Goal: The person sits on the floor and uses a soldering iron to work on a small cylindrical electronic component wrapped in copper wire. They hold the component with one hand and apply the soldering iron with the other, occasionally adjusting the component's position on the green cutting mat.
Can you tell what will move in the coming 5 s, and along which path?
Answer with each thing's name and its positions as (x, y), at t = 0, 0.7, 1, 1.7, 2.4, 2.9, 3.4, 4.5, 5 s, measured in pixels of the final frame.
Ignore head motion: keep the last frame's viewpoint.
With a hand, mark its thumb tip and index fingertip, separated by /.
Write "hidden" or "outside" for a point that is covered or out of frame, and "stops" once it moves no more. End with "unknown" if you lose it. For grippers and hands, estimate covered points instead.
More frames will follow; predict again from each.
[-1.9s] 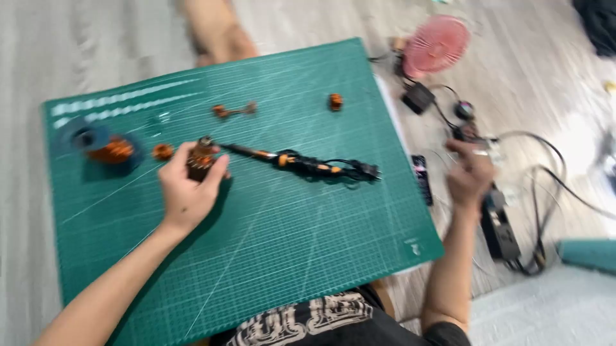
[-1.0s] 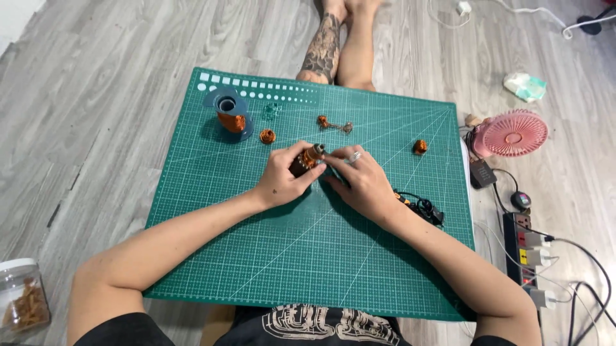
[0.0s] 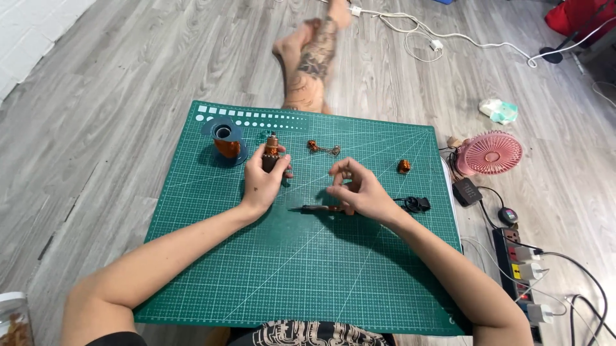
copper-wound motor armature: (271, 154) (286, 165) (282, 164) (296, 177) (294, 174) (274, 152) (295, 180) (319, 207) (316, 186)
black and orange soldering iron with bundled cord: (345, 209) (354, 192) stops
left hand: (287, 156)/(284, 154) (301, 166)/(300, 163) (297, 163)/(294, 162) (313, 180)/(310, 174) (311, 178)/(308, 173) (287, 154)/(286, 152) (311, 182)/(301, 178) (321, 210)/(320, 199) (321, 194)/(319, 181)
right hand: (332, 190)/(331, 174) (379, 150)/(377, 156) (375, 154)/(386, 155) (347, 173)/(352, 150) (323, 190)/(320, 186) (353, 173)/(345, 182) (319, 209)/(312, 184) (337, 184)/(334, 190) (332, 191)/(332, 198)

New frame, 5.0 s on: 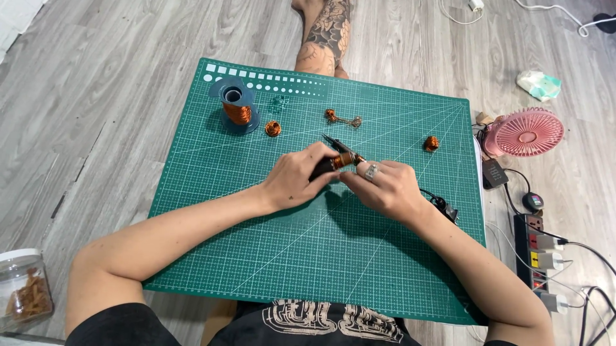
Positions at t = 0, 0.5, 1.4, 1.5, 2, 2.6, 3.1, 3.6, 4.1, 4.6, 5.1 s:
copper-wound motor armature: (333, 163) (328, 165) (330, 175) (330, 170) (326, 163) (333, 181) (323, 155) (328, 173) (335, 186) (322, 155) (329, 182)
left hand: (337, 172)/(336, 159) (337, 177)/(337, 158) (334, 182)/(344, 163) (337, 177)/(342, 161) (334, 173)/(332, 155) (338, 192)/(340, 163) (332, 162)/(328, 144) (339, 182)/(339, 165) (338, 199)/(338, 168) (330, 162)/(328, 148) (328, 191)/(332, 172)
right hand: (351, 170)/(350, 178) (354, 171)/(353, 173) (353, 167)/(352, 171) (351, 171)/(352, 176) (357, 169)/(350, 171) (350, 165)/(354, 167) (347, 172)/(338, 173) (353, 176)/(351, 174) (355, 163)/(356, 165) (357, 167)/(342, 168) (352, 167)/(349, 164)

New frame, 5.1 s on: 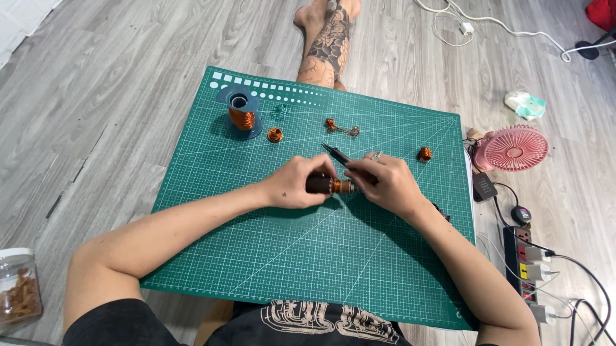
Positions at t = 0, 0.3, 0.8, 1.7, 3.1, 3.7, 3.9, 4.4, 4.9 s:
copper-wound motor armature: (329, 185) (332, 188) (323, 157) (340, 187) (326, 196) (329, 192) stops
left hand: (329, 195)/(333, 176) (333, 192)/(335, 182) (331, 167)/(329, 150) (338, 194)/(340, 183) (329, 206)/(341, 175) (331, 203)/(330, 185) (333, 202)/(331, 182) (334, 201)/(335, 175) (336, 198)/(341, 174)
right hand: (352, 171)/(349, 168) (349, 170)/(351, 174) (346, 175)/(334, 175) (349, 167)/(351, 165) (346, 168)/(345, 164) (347, 166)/(348, 162) stops

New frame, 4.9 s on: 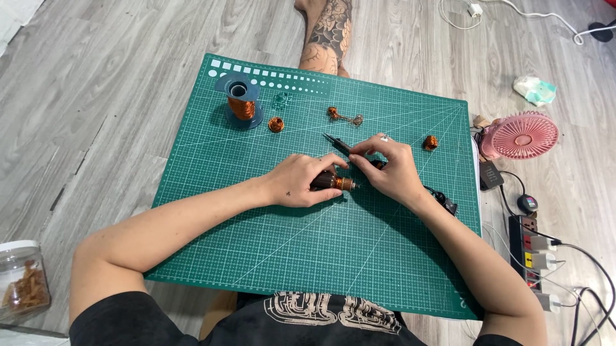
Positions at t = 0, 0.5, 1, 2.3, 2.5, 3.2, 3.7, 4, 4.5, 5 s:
copper-wound motor armature: (333, 182) (334, 183) (336, 195) (324, 163) (321, 149) (319, 148) (339, 192) (325, 170) (323, 169) (328, 158)
black and orange soldering iron with bundled cord: (376, 165) (376, 165) (376, 165) (376, 170) (363, 182) (366, 179) (378, 163) (373, 177) (374, 173) (371, 171)
left hand: (339, 190)/(343, 166) (338, 190)/(343, 167) (338, 201)/(347, 184) (332, 170)/(331, 150) (330, 153)/(334, 137) (332, 152)/(333, 135) (340, 194)/(348, 187) (339, 174)/(343, 164) (339, 172)/(337, 160) (333, 165)/(333, 155)
right hand: (353, 157)/(353, 151) (351, 157)/(352, 152) (352, 162)/(353, 161) (355, 169)/(350, 161) (346, 186)/(339, 178) (346, 180)/(347, 177) (354, 156)/(357, 148) (349, 175)/(350, 171) (350, 173)/(350, 165) (356, 161)/(356, 160)

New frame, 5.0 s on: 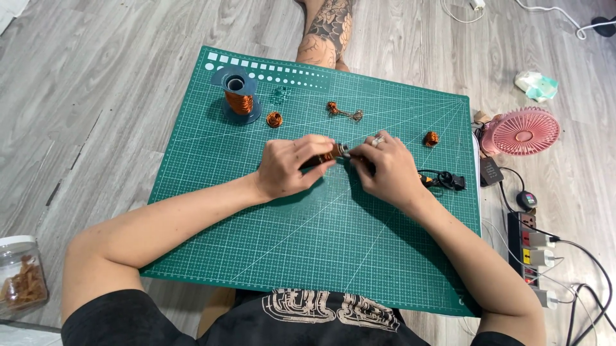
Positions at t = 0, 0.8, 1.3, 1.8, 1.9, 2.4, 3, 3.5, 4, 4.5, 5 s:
copper-wound motor armature: (326, 155) (329, 167) (340, 194) (336, 188) (335, 184) (332, 168) (326, 151) (335, 183) stops
black and orange soldering iron with bundled cord: (370, 167) (391, 170) (394, 170) (393, 167) (392, 165) (394, 164) (395, 167) (396, 168) (396, 167) (376, 165) (384, 150)
left hand: (332, 161)/(331, 152) (337, 170)/(341, 161) (340, 199)/(353, 192) (337, 195)/(346, 173) (337, 194)/(351, 156) (341, 181)/(340, 163) (334, 168)/(330, 144) (336, 195)/(340, 164) (341, 198)/(341, 165) (338, 195)/(339, 176) (343, 188)/(345, 173)
right hand: (355, 157)/(355, 156) (359, 144)/(355, 146) (362, 141)/(359, 142) (364, 140)/(359, 140) (366, 140)/(362, 141) (371, 140)/(368, 144) (345, 168)/(346, 171) (348, 161)/(350, 162) (351, 158)/(353, 159) (351, 158)/(358, 156) (368, 150)/(373, 141)

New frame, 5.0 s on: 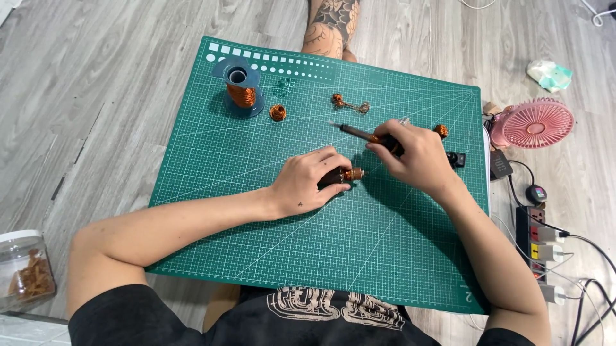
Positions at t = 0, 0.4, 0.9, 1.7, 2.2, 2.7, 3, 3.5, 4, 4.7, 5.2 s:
copper-wound motor armature: (342, 176) (329, 148) (329, 143) (328, 151) (307, 120) (316, 125) (322, 133) (347, 200) (333, 173) (339, 146) (354, 199)
black and orange soldering iron with bundled cord: (390, 144) (363, 179) (373, 171) (389, 138) (382, 156) (360, 183) (360, 188) (371, 166) (370, 174) (370, 184) (374, 160)
left hand: (348, 184)/(350, 168) (341, 158)/(341, 141) (337, 152)/(336, 134) (335, 158)/(336, 144) (317, 127)/(313, 110) (318, 130)/(323, 118) (328, 135)/(329, 124) (345, 209)/(351, 193) (352, 190)/(341, 166) (342, 156)/(345, 137) (351, 206)/(355, 190)
right hand: (373, 144)/(379, 135) (351, 183)/(349, 178) (356, 177)/(340, 170) (382, 134)/(370, 117) (376, 153)/(368, 147) (352, 185)/(345, 177) (347, 187)/(343, 179) (360, 165)/(351, 154) (358, 167)/(347, 158) (351, 188)/(348, 182) (360, 160)/(358, 147)

